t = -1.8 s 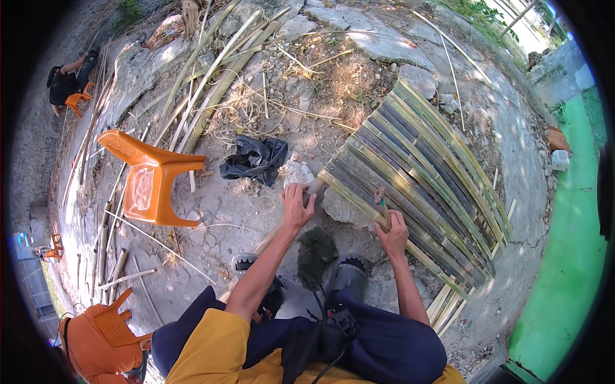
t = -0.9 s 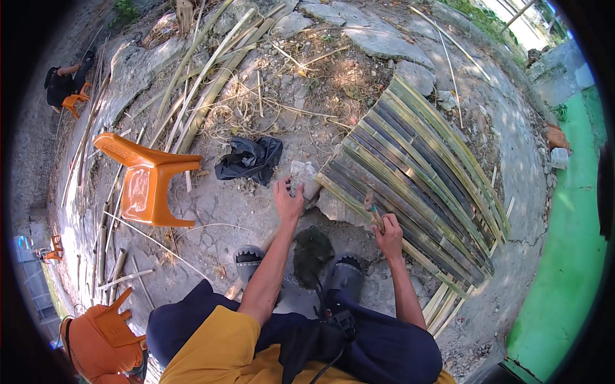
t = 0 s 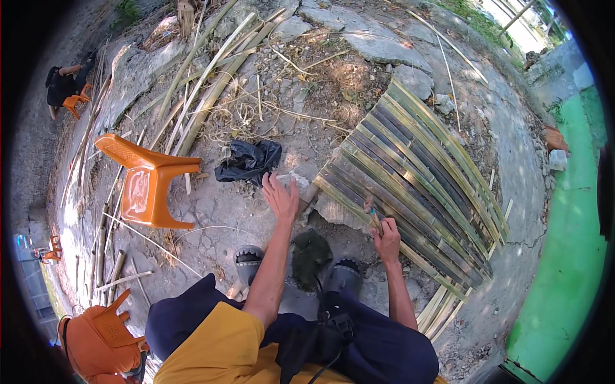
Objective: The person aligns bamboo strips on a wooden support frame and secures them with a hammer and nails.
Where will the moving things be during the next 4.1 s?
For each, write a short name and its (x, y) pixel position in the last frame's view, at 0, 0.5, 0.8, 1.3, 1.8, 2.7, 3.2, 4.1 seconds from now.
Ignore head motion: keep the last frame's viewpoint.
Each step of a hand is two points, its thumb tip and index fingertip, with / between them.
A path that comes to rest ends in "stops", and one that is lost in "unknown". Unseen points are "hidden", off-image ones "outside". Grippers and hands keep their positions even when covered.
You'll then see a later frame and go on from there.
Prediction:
hammer with teal and wood handle: (373, 213) (373, 210) (376, 206) (377, 207) (370, 206) (383, 315) stops
green bamboo strip: hidden hidden hidden hidden hidden hidden (425, 310) (447, 307)
left hand: (292, 179)/(280, 174) (290, 206)/(272, 210) (295, 201)/(279, 202) (297, 199)/(279, 198) (298, 199)/(274, 200) (277, 180)/(266, 183) (278, 182)/(268, 186) (391, 222)/(389, 184)
right hand: (372, 227)/(380, 221) (372, 226)/(380, 220) (375, 220)/(383, 214) (376, 220)/(383, 215) (372, 221)/(378, 214) (393, 316)/(401, 315) (411, 313)/(422, 315) (411, 376)/(407, 375)

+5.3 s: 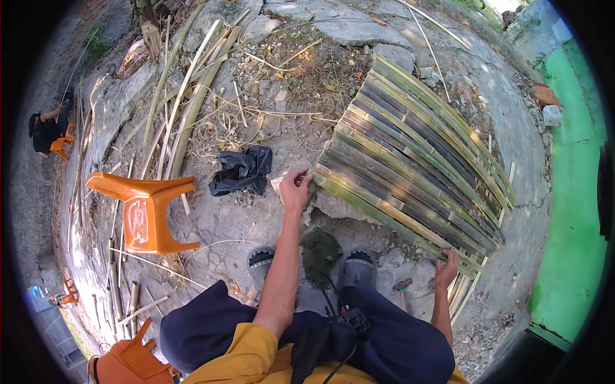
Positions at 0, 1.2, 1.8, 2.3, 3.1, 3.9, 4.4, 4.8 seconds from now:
green bamboo strip: (386, 220) (395, 226) (395, 226) (399, 229) (396, 213) (395, 224) stops
left hand: (310, 174)/(306, 167) (240, 170)/(238, 168) (230, 167)/(228, 163) (325, 189)/(321, 173) (312, 186)/(301, 176) (313, 179)/(311, 173) (310, 175)/(305, 173) (309, 174)/(306, 172)
right hand: (439, 259)/(445, 250) (391, 275)/(391, 270) (395, 269)/(394, 265) (356, 210)/(358, 196) (321, 172)/(323, 169) (314, 177)/(313, 174) (405, 249)/(407, 243) (398, 311)/(407, 303)

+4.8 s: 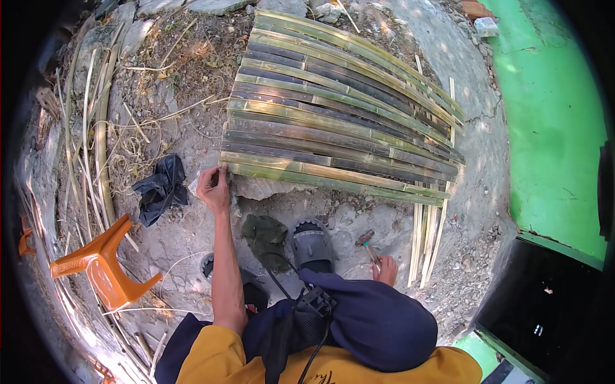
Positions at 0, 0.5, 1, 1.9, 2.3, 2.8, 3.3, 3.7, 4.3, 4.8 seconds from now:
hammer with teal and wood handle: (371, 252) (309, 206) (219, 188) (220, 185) (211, 189) (221, 185) (222, 185) (223, 185) (222, 184) (220, 189)
green bamboo strip: (336, 184) (339, 179) (345, 181) stops
right hand: (374, 264)/(380, 254) (328, 213)/(328, 205) (260, 184)/(261, 176) stops

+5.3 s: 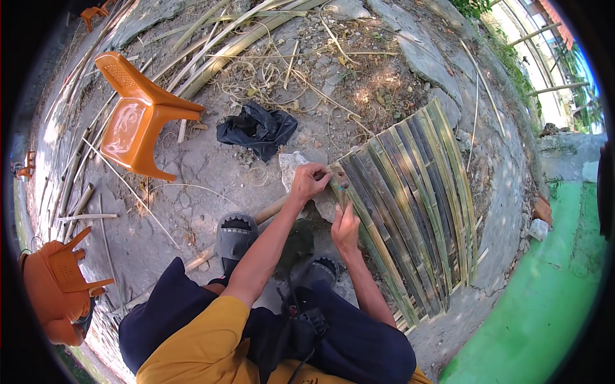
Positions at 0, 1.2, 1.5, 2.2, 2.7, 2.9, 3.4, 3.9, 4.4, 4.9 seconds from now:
left hand: (328, 172)/(323, 171) (329, 173)/(326, 170) (328, 173)/(327, 168) (328, 172)/(328, 169) (330, 174)/(329, 170) (329, 174)/(328, 169) (329, 173)/(326, 170) (332, 181)/(326, 163) stops

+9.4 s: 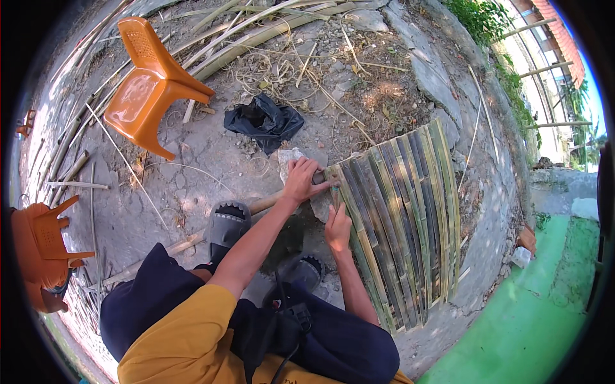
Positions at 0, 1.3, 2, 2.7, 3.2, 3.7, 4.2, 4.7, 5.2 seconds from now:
hammer with teal and wood handle: (334, 194) (348, 191) (349, 209) (344, 205) (360, 191) (351, 195) (333, 190) (332, 192) (342, 200)
right hand: (333, 206)/(338, 202) (336, 203)/(340, 199) (341, 219)/(340, 218) (337, 217)/(338, 219) (358, 205)/(361, 202) (350, 210)/(353, 208) (330, 206)/(334, 205) stops

